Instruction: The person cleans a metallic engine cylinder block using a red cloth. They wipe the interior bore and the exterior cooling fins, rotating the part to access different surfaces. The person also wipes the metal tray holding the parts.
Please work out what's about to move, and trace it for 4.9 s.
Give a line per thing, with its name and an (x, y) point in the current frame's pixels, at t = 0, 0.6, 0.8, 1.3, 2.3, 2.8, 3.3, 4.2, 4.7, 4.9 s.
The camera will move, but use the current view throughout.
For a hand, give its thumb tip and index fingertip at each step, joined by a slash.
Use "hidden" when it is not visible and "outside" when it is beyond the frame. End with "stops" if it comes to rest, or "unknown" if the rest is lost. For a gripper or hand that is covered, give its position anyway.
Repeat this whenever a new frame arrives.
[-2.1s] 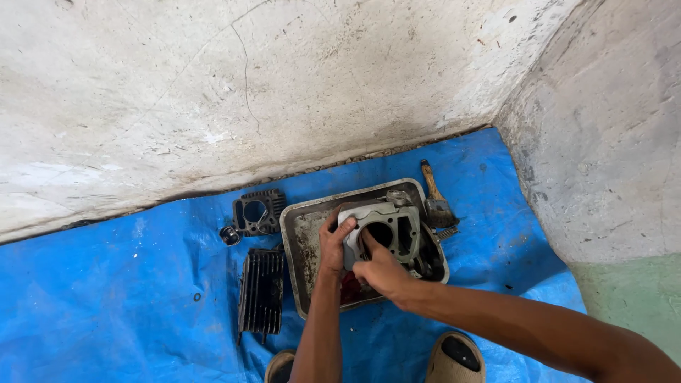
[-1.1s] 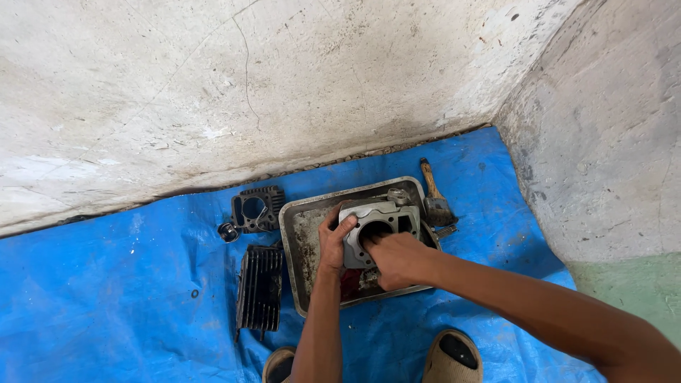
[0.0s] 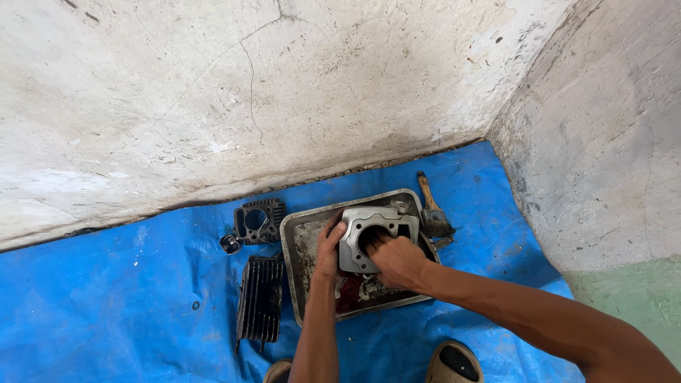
silver finned engine cylinder block: (378, 237) (359, 220) (356, 225) (350, 228) (315, 227) (320, 229) (341, 228) (351, 228) stops
dark red cloth: hidden (394, 218) (394, 218) (394, 218) (371, 235) (415, 182) (401, 209) (409, 202) stops
small brown sandpaper piece: hidden hidden hidden hidden (383, 227) (427, 173) (403, 189) hidden hidden hidden
left hand: (343, 223)/(346, 209) (347, 238)/(334, 214) (340, 239)/(335, 217) (335, 238)/(333, 215) (293, 234)/(298, 213) (298, 235)/(297, 214) (319, 234)/(315, 210) (332, 219)/(320, 197) (338, 208)/(322, 201) (337, 214)/(325, 201)
right hand: (380, 277)/(375, 251) (345, 264)/(351, 241) (350, 278)/(349, 247) (374, 263)/(359, 246) (391, 222)/(388, 214) (441, 172)/(429, 158) (414, 195)/(411, 181) (357, 255)/(358, 248) (359, 257)/(353, 239) (358, 274)/(357, 245)

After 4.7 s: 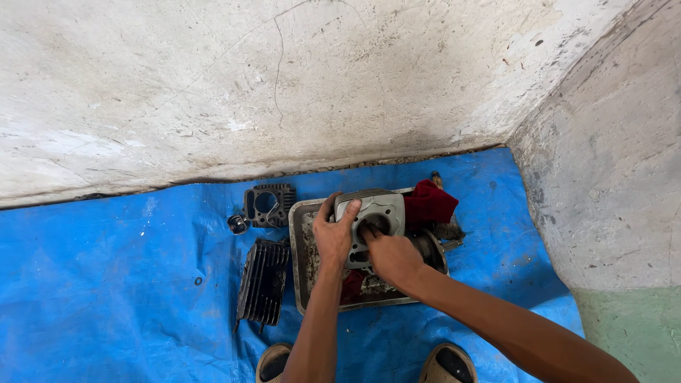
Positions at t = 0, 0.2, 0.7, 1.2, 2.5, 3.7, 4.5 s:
left hand: (358, 202)/(341, 193) (358, 207)/(344, 194) (359, 212)/(345, 197) (346, 211)/(333, 200) (351, 213)/(331, 200) stops
right hand: (372, 253)/(369, 235) (371, 270)/(373, 242) (373, 273)/(368, 247) (381, 280)/(369, 248) (363, 279)/(359, 248) (362, 264)/(354, 235) (368, 265)/(363, 248)

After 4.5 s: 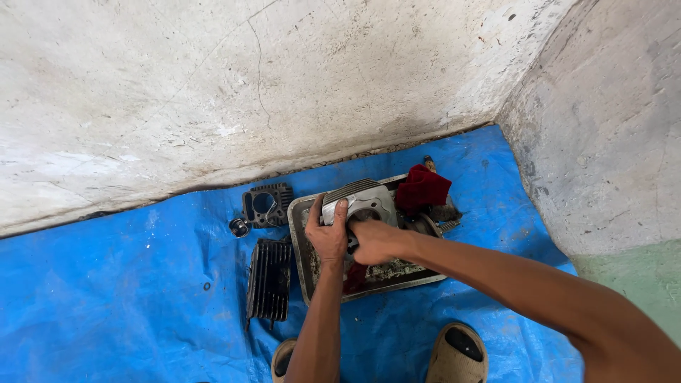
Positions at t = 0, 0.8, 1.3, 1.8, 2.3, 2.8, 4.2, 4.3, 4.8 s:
left hand: (344, 201)/(324, 193) (345, 200)/(325, 193) (351, 198)/(328, 191) (349, 196)/(328, 191) (358, 198)/(333, 190) (356, 197)/(332, 190) (362, 199)/(336, 189) stops
right hand: (364, 255)/(358, 239) (381, 260)/(365, 236) (380, 252)/(370, 233) (388, 259)/(370, 232) (386, 254)/(375, 235) (392, 261)/(370, 232) (395, 252)/(394, 244) (402, 243)/(400, 235) (405, 252)/(396, 233)

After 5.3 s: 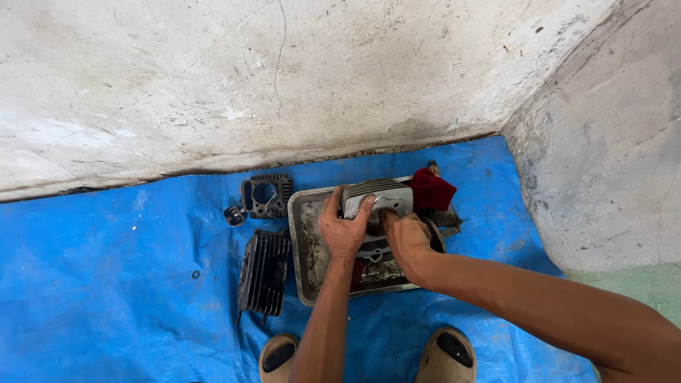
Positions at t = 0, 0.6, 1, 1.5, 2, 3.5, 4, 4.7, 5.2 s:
left hand: (371, 197)/(342, 184) (372, 199)/(343, 183) (373, 199)/(343, 184) (374, 200)/(344, 185) (374, 201)/(345, 187) (365, 200)/(338, 188) (372, 200)/(343, 185) (352, 195)/(340, 184) (350, 195)/(337, 185)
right hand: (412, 243)/(405, 225) (401, 248)/(396, 231) (406, 251)/(400, 234) (400, 258)/(394, 248) (407, 250)/(404, 242) (394, 259)/(388, 246) (393, 260)/(382, 237) (373, 256)/(371, 237) (378, 260)/(373, 237)

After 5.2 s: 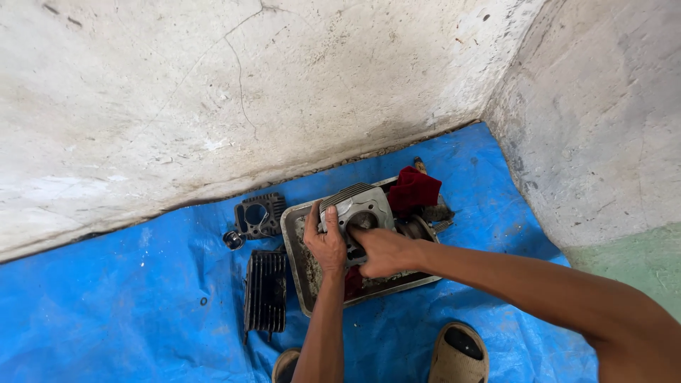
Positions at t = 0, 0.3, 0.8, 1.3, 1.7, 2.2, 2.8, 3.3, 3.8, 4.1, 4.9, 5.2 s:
silver finned engine cylinder block: (356, 217) (356, 217) (358, 218) (359, 221) (364, 220) (351, 199) (351, 217) (356, 215) stops
left hand: (331, 207)/(320, 198) (330, 207)/(320, 199) (336, 208)/(322, 200) (335, 206)/(324, 199) (332, 211)/(317, 194) (348, 213)/(310, 208) (339, 217)/(316, 204) (343, 218)/(323, 201) stops
right hand: (367, 266)/(362, 244) (375, 259)/(363, 239) (384, 257)/(370, 237) (365, 253)/(367, 238) (366, 247)/(373, 237) (340, 221)/(358, 223) (368, 259)/(352, 227) (363, 256)/(354, 231) (365, 262)/(355, 231) (369, 268)/(357, 229) (376, 261)/(364, 231) (379, 262)/(365, 230)

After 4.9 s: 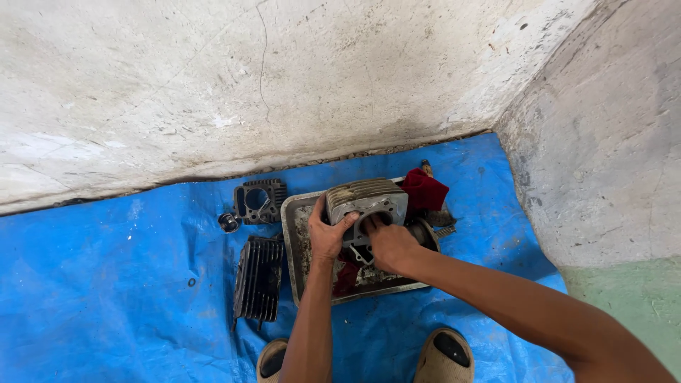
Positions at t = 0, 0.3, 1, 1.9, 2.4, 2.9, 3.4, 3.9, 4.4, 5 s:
right hand: (378, 258)/(369, 226) (381, 259)/(370, 226) (382, 265)/(369, 223) (383, 254)/(371, 219) (392, 250)/(385, 225) (403, 252)/(387, 223) (404, 251)/(387, 219) (403, 254)/(394, 226) (409, 249)/(398, 224) (396, 259)/(391, 239)

